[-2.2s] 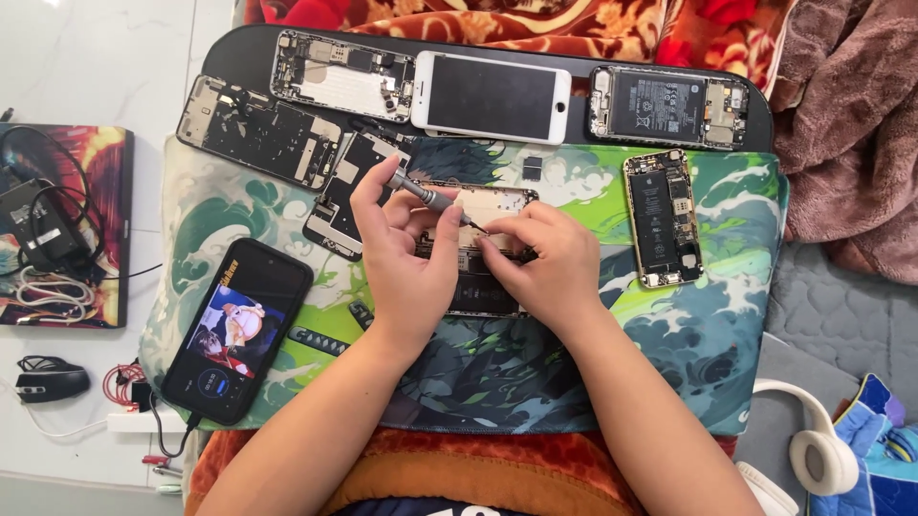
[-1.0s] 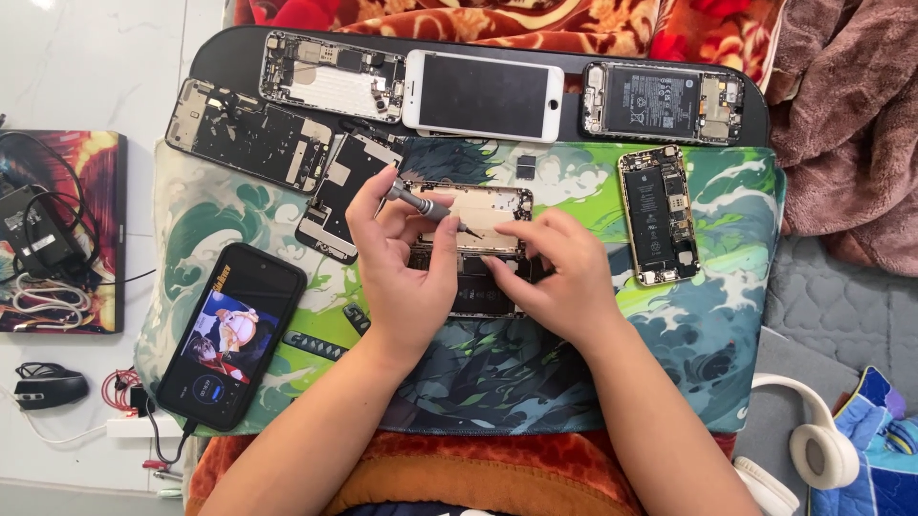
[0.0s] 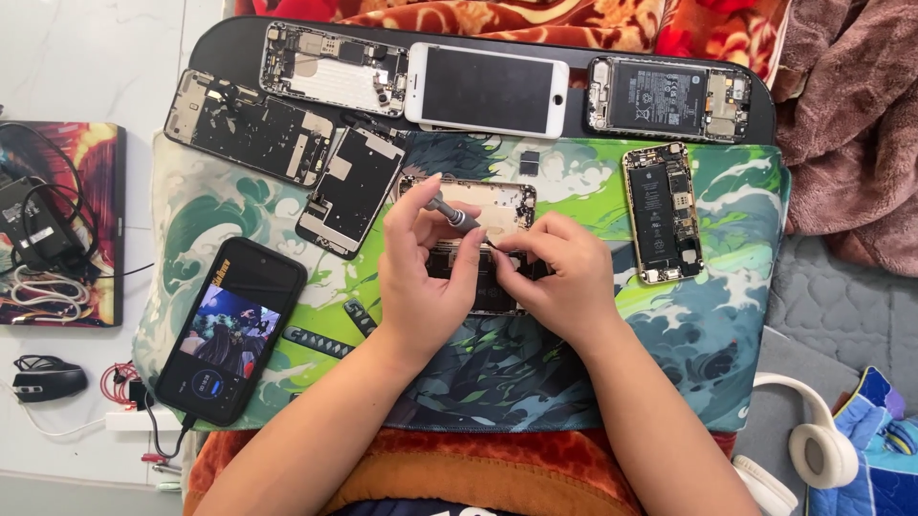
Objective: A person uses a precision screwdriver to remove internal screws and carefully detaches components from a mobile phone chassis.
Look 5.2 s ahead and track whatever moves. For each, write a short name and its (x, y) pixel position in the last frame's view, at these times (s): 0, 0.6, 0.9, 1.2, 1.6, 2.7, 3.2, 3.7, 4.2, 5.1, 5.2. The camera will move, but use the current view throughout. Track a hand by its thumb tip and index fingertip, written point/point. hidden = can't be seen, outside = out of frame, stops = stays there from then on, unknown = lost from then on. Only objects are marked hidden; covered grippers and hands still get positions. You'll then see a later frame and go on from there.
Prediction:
gray precision screwdriver: (456, 218) (451, 216) (471, 224) (495, 239) (507, 247) (538, 274) (539, 281) (535, 276) (536, 276) (536, 270) (536, 281)
left hand: (478, 230)/(431, 178) (474, 230)/(421, 178) (494, 241)/(452, 184) (512, 255)/(486, 200) (518, 261)/(504, 210) (539, 280)/(557, 268) (547, 291)/(561, 274) (535, 288)/(554, 282) (533, 287)/(561, 276) (538, 275)/(560, 269) (535, 280)/(565, 278)
right hand: (498, 249)/(496, 245) (494, 263)/(500, 238) (516, 301)/(523, 249) (517, 307)/(522, 244) (515, 307)/(520, 243) stops

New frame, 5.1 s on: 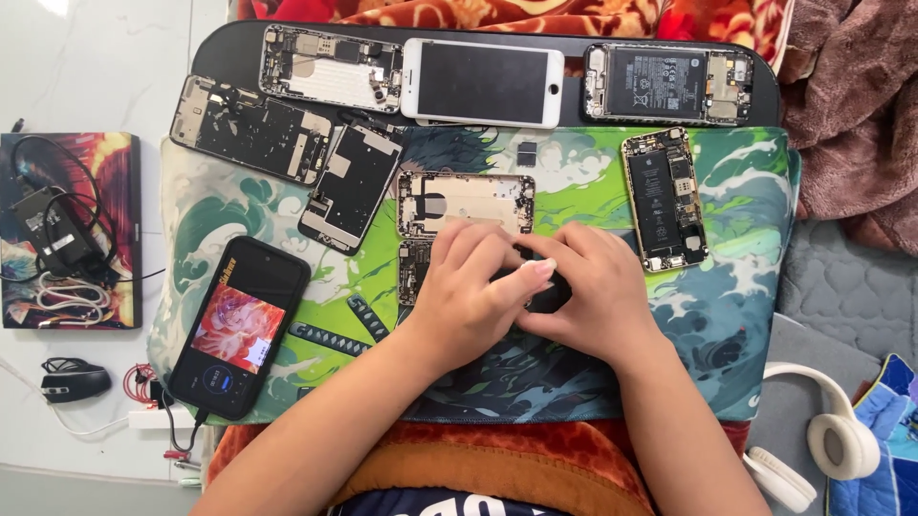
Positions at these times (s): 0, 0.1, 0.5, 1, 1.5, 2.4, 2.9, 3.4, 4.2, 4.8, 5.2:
gray precision screwdriver: (532, 267) (532, 277) (530, 260) (438, 210) (447, 203) (453, 202) (458, 210) (469, 213) stops
left hand: (535, 272)/(554, 265) (531, 276)/(560, 273) (538, 273)/(549, 252) (451, 222)/(409, 180) (460, 212)/(425, 166) (468, 211)/(436, 171) (477, 224)/(433, 173) (488, 227)/(443, 172) (490, 229)/(445, 176) stops
right hand: (516, 298)/(518, 240) (515, 297)/(520, 241) (515, 298)/(520, 238) (517, 291)/(514, 239) (519, 289)/(514, 236) (524, 276)/(519, 236) (522, 252)/(517, 240) stops

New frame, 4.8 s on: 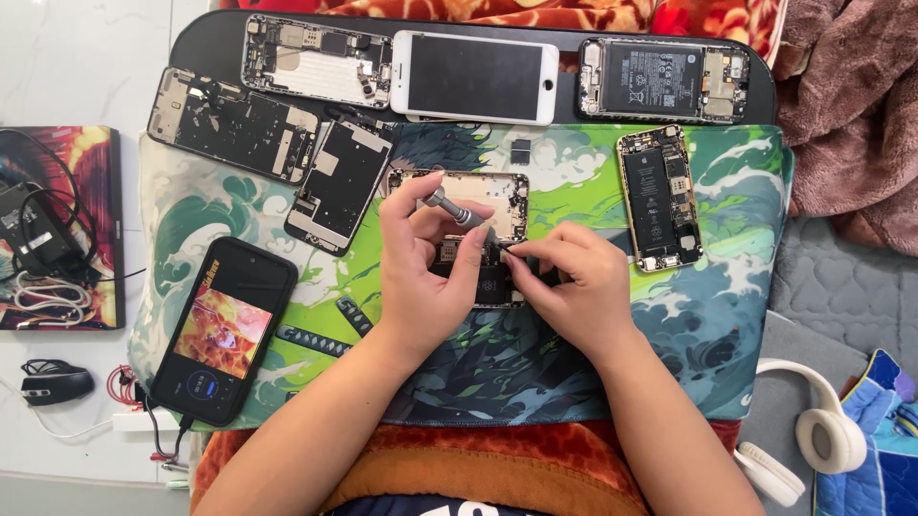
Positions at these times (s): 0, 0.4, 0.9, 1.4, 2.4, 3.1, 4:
gray precision screwdriver: (462, 215) (463, 216) (464, 216) (464, 216) (508, 246) (528, 261) (535, 270)
left hand: (483, 230)/(436, 176) (483, 231)/(437, 179) (485, 233)/(439, 182) (485, 233)/(442, 182) (515, 257)/(502, 218) (533, 265)/(539, 235) (554, 281)/(570, 269)
right hand: (514, 253)/(512, 248) (514, 252)/(510, 249) (514, 253)/(512, 249) (515, 255)/(514, 251) (500, 300)/(521, 250) (504, 296)/(528, 255) (509, 291)/(528, 244)

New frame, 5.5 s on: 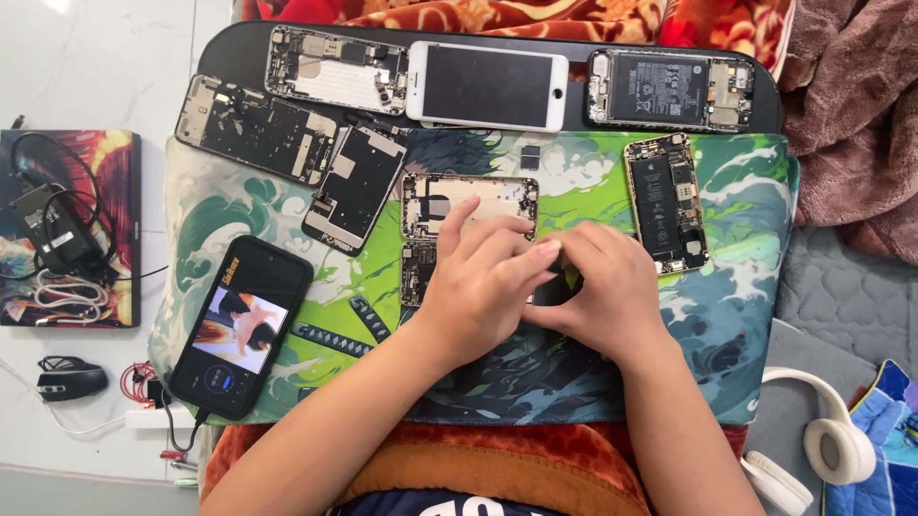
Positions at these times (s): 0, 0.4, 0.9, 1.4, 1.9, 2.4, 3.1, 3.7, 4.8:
gray precision screwdriver: hidden hidden (424, 189) (443, 192) (468, 211) (475, 215) (478, 215) (479, 214) (526, 259)
left hand: (551, 266)/(562, 245) (541, 267)/(573, 253) (439, 199)/(391, 152) (458, 204)/(422, 155) (490, 228)/(442, 171) (498, 233)/(453, 176) (499, 231)/(456, 176) (501, 232)/(457, 177) (537, 267)/(540, 226)
right hand: (517, 291)/(542, 244) (516, 288)/(540, 243) (515, 303)/(532, 242) (513, 306)/(529, 242) (514, 258)/(517, 244) (521, 254)/(519, 250) (522, 255)/(520, 250) (521, 256)/(523, 248) (515, 296)/(531, 246)

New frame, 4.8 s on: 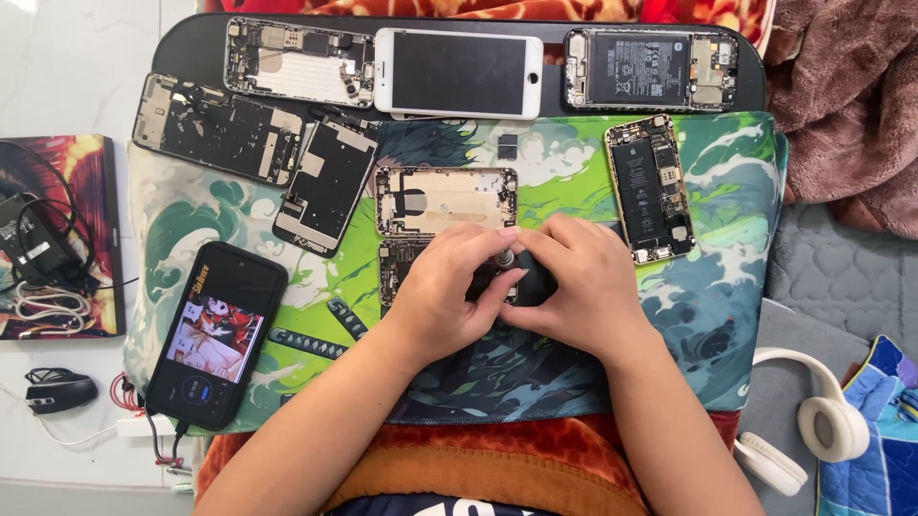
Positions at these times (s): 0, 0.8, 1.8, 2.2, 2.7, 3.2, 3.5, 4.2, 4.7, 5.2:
gray precision screwdriver: (505, 258) (531, 285) (528, 301) (521, 284) (518, 278) (464, 238) (393, 196) (422, 205) (447, 218) (451, 220)
left hand: (518, 265)/(517, 223) (541, 297)/(549, 284) (545, 301)/(567, 308) (527, 289)/(560, 287) (522, 278)/(542, 272) (477, 252)/(442, 209) (409, 208)/(355, 168) (438, 216)/(383, 166) (466, 232)/(418, 180) (467, 234)/(422, 182)
right hand: (498, 293)/(513, 242) (505, 289)/(511, 244) (511, 282)/(516, 255) (504, 290)/(513, 250) (502, 290)/(503, 240) (498, 297)/(494, 234) (498, 298)/(495, 234) (493, 274)/(496, 233) (498, 254)/(501, 240) (499, 249)/(499, 246)

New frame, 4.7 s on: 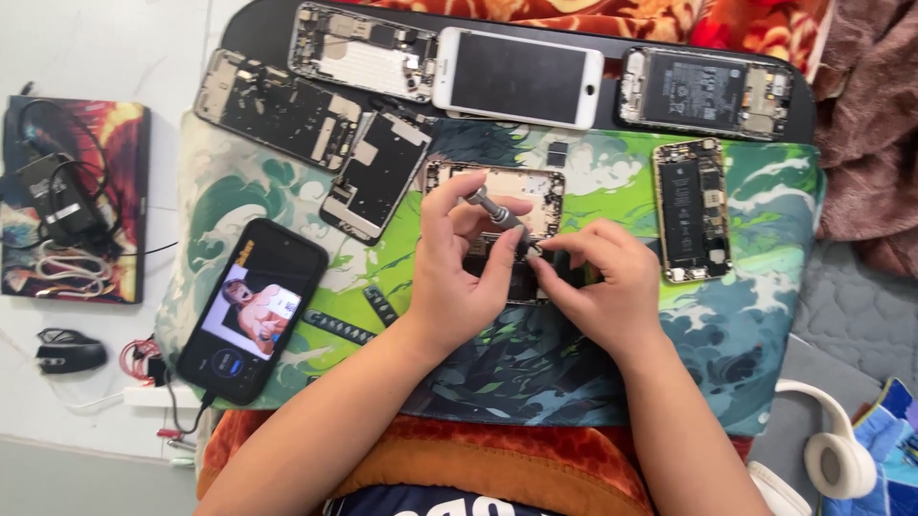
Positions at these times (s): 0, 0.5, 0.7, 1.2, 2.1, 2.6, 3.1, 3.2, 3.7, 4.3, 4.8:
gray precision screwdriver: (499, 215) (502, 217) (503, 218) (498, 221) (527, 279) (528, 279) (513, 275) (511, 271) (508, 269) (503, 261) (500, 260)
left hand: (515, 231)/(477, 175) (515, 233)/(480, 178) (517, 232)/(483, 180) (513, 239)/(478, 186) (530, 283)/(531, 253) (534, 284)/(538, 254) (524, 279)/(514, 246) (522, 277)/(509, 244) (521, 274)/(507, 242) (515, 270)/(496, 235) (513, 269)/(492, 233)
right hand: (536, 257)/(542, 243) (539, 252)/(540, 249) (540, 254)/(540, 251) (536, 279)/(540, 246) (523, 296)/(535, 234) (524, 297)/(535, 234) (526, 289)/(535, 274) (528, 285)/(537, 283) (531, 282)/(535, 287) (533, 276)/(537, 279) (533, 275)/(533, 278)

